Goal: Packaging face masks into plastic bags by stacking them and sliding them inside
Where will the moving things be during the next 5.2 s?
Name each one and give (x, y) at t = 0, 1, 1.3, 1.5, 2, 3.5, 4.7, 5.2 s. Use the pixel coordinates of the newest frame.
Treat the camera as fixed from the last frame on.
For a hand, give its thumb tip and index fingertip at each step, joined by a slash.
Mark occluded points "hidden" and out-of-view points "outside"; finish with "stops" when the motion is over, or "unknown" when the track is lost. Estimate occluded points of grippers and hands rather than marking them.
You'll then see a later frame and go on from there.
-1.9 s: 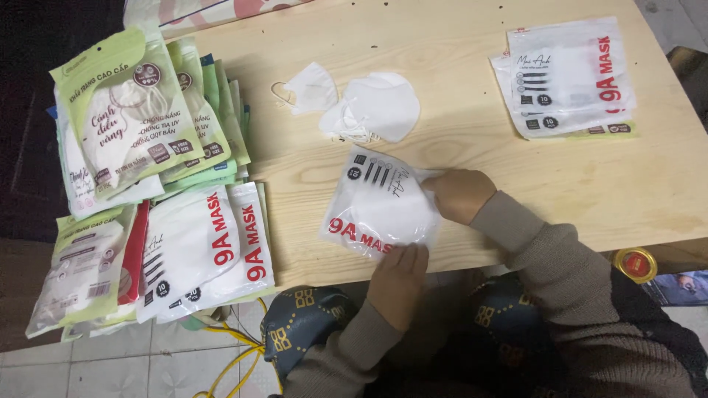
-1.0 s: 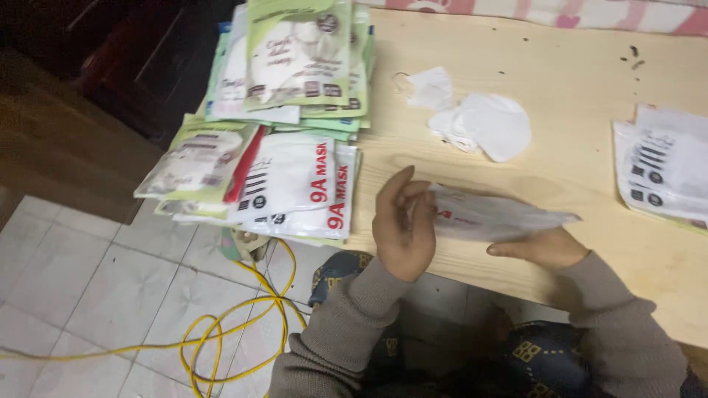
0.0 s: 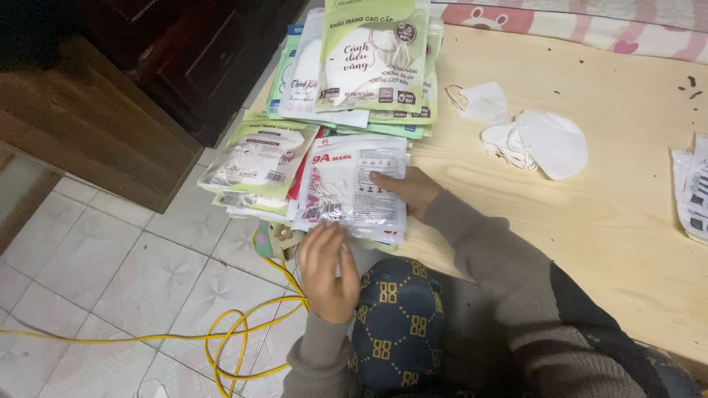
filled white 9A mask bag: (354, 186) (334, 179) stops
stack of white face masks: (548, 143) (548, 143) (549, 141) (552, 143) (538, 217) (486, 199) (484, 201) (478, 191)
white face mask: hidden hidden hidden hidden (574, 112) (546, 175) hidden hidden
white face mask: hidden hidden hidden hidden hidden (554, 121) (526, 134) (547, 190)
left hand: (344, 245)/(346, 234) (487, 215)/(496, 202) (508, 169)/(511, 161) (502, 165)/(502, 159) (545, 192)/(539, 157) (472, 169)/(480, 170) (468, 172)/(477, 175) (466, 168)/(472, 169)
right hand: (367, 176)/(372, 176) (583, 156)/(591, 151) (567, 153)/(611, 134) (569, 157)/(614, 134) (558, 205)/(551, 196) (565, 164)/(560, 155) (566, 127)/(566, 126) (586, 157)/(583, 149)

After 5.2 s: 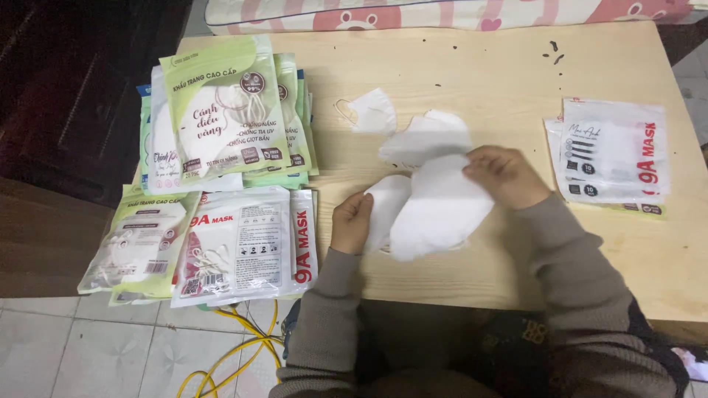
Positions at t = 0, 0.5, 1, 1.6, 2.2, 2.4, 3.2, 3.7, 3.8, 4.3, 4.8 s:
stack of white face masks: (389, 208) (413, 223) (406, 221) (409, 228) (406, 221) (402, 221) (408, 220) (408, 218) (408, 218) (396, 222) (410, 218)
white face mask: (440, 208) (418, 218) (411, 214) (410, 228) hidden hidden hidden hidden hidden hidden hidden
white face mask: (428, 136) (428, 136) (428, 136) (428, 136) (423, 139) (420, 136) (410, 219) hidden hidden hidden hidden
white face mask: hidden hidden hidden hidden hidden hidden (433, 134) (433, 134) (431, 133) (434, 185) (412, 217)
left hand: (367, 195)/(374, 194) (385, 200)/(394, 201) (381, 198)/(389, 195) (387, 203)/(394, 201) (388, 200)/(394, 198) (383, 200)/(390, 197) (384, 197)/(392, 198) (384, 197)/(391, 195) (383, 197)/(390, 196) (377, 195)/(385, 195) (385, 197)/(392, 198)
right hand: (465, 168)/(461, 162) (436, 191)/(432, 185) (441, 183)/(437, 176) (426, 195)/(423, 192) (446, 143)/(456, 131) (452, 133)/(457, 127) (429, 196)/(429, 189) (455, 142)/(476, 118) (457, 137)/(471, 115) (451, 160)/(453, 157) (424, 190)/(424, 185)

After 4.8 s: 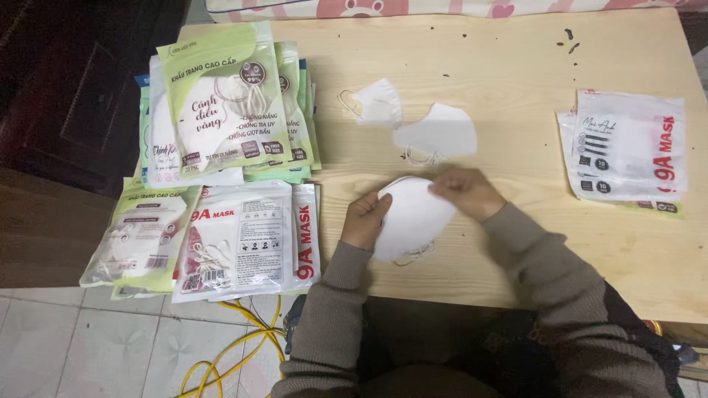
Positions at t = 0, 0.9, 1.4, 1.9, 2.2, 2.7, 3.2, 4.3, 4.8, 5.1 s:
white face mask: (438, 130) (447, 122) (418, 215) hidden hidden hidden hidden hidden hidden hidden
white face mask: hidden hidden (436, 131) (436, 131) (434, 130) (424, 188) (412, 221) hidden hidden hidden
white face mask: hidden hidden hidden hidden hidden (437, 128) (437, 128) (438, 140) (437, 216) (418, 213)
right hand: (428, 189)/(428, 184) (481, 120)/(483, 116) (440, 192)/(441, 190) (456, 138)/(470, 126) (455, 143)/(473, 126) (450, 173)/(450, 158) (428, 209)/(429, 196) (471, 144)/(478, 136) (470, 199)/(469, 183) (446, 203)/(453, 196)

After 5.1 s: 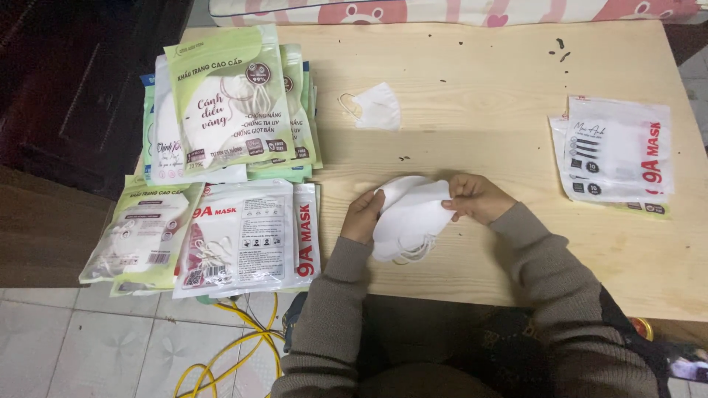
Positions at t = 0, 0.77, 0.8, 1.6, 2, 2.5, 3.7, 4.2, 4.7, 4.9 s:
stack of white face masks: (407, 217) (409, 216) (409, 216) (414, 230) (386, 190) (400, 202) (431, 202) (433, 193) (424, 196) (445, 230)
small folded white mask: (376, 106) (376, 106) (376, 106) (383, 104) (438, 155) hidden hidden hidden hidden hidden
left hand: (381, 190)/(387, 189) (380, 185)/(389, 187) (383, 185)/(390, 187) (399, 202)/(405, 195) (364, 185)/(356, 175) (380, 188)/(381, 183) (442, 215)/(442, 192) (421, 197)/(426, 172) (433, 194)/(446, 172) (440, 193)/(464, 194)
right hand: (442, 204)/(450, 197) (437, 203)/(444, 195) (437, 203)/(442, 194) (398, 123)/(396, 117) (453, 167)/(454, 159) outside (447, 224)/(458, 183) (435, 224)/(459, 178) (446, 214)/(448, 206) (472, 224)/(458, 210)

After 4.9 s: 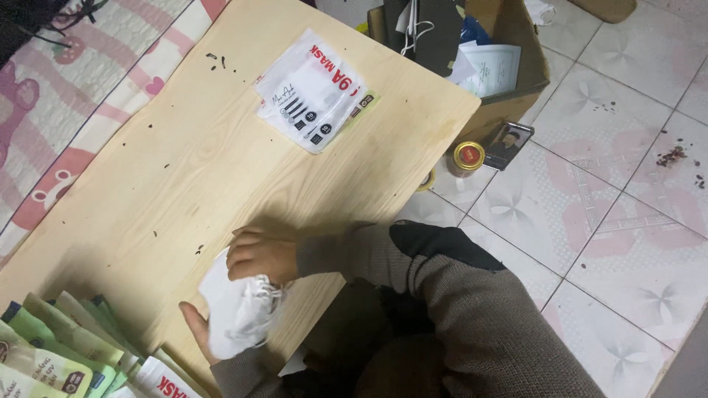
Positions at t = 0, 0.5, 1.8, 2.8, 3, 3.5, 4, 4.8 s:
left hand: (185, 304)/(223, 265) (218, 302)/(215, 292) (184, 302)/(209, 283) (187, 302)/(231, 265) (182, 298)/(217, 271) (164, 318)/(200, 283) (177, 303)/(219, 268) (188, 297)/(223, 265)
right hand: (262, 268)/(234, 279) (247, 258)/(218, 234) (233, 315)/(229, 297) (233, 298)/(222, 289) (240, 292)/(230, 286) (248, 286)/(235, 285) (242, 285)/(222, 272) (237, 290)/(222, 289)

